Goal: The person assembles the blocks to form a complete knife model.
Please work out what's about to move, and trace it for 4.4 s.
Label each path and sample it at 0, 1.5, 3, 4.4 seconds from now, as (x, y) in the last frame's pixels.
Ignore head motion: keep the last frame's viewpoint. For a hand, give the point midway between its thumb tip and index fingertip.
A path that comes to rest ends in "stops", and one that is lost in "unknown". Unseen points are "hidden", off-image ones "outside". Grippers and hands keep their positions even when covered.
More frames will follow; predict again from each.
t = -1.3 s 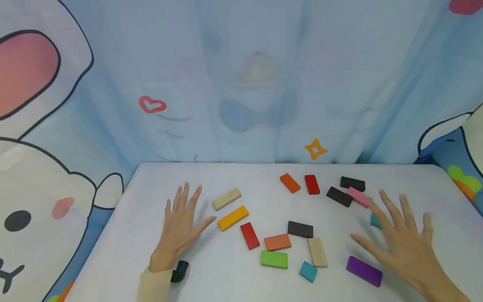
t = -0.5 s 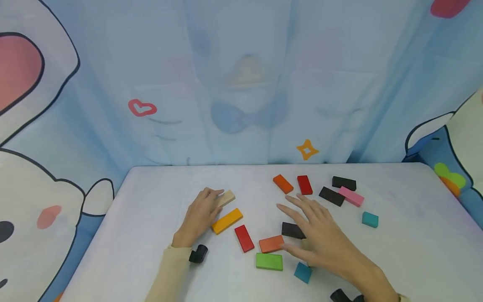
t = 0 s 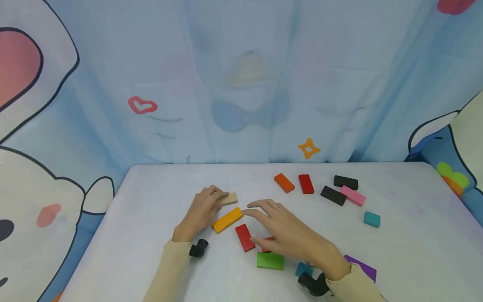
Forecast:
long yellow block: (228, 220) (237, 217) (253, 201) (254, 201)
right hand: (260, 224) (248, 216) (261, 201) (284, 179)

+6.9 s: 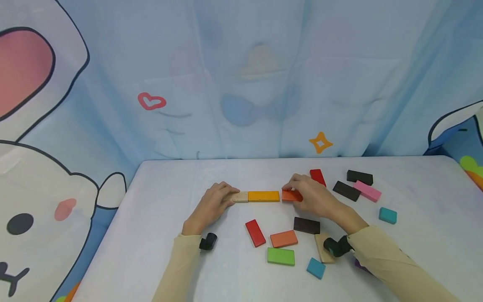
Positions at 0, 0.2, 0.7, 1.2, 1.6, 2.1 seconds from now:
right hand: (300, 195) (299, 195) (296, 196) (298, 192) (314, 173) (322, 173)

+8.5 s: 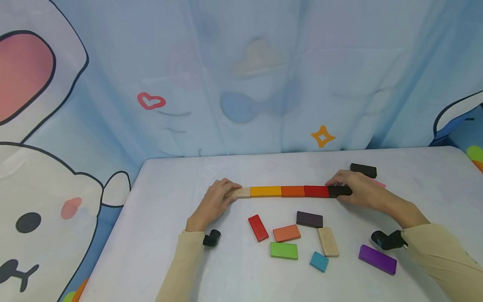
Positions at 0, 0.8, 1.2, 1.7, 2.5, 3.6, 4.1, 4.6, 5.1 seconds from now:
dark brown block: (309, 219) (309, 219) (309, 219) (310, 219) (297, 204) stops
right hand: (341, 191) (316, 202) (309, 219) (312, 219) (301, 204) (301, 203) (300, 201) (276, 210) (265, 224)

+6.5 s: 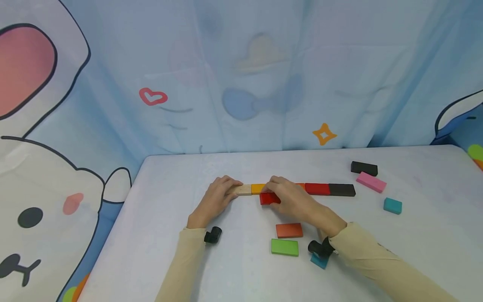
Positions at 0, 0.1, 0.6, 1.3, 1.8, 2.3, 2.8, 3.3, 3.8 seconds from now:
salmon orange block: (289, 230) (289, 230) (289, 230) (289, 230) (289, 230) (289, 230) (289, 231) (288, 231) (296, 223)
right hand: (279, 198) (278, 199) (278, 198) (280, 199) (283, 196) (295, 209) (298, 231) (294, 231) (302, 224)

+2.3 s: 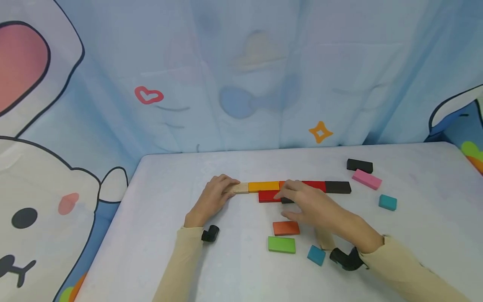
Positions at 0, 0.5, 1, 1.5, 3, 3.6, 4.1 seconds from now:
salmon orange block: (286, 228) (286, 228) (285, 229) (293, 221) (293, 208) stops
right hand: (292, 207) (295, 229) (291, 229) (299, 222) (300, 208) (299, 207) (294, 211)

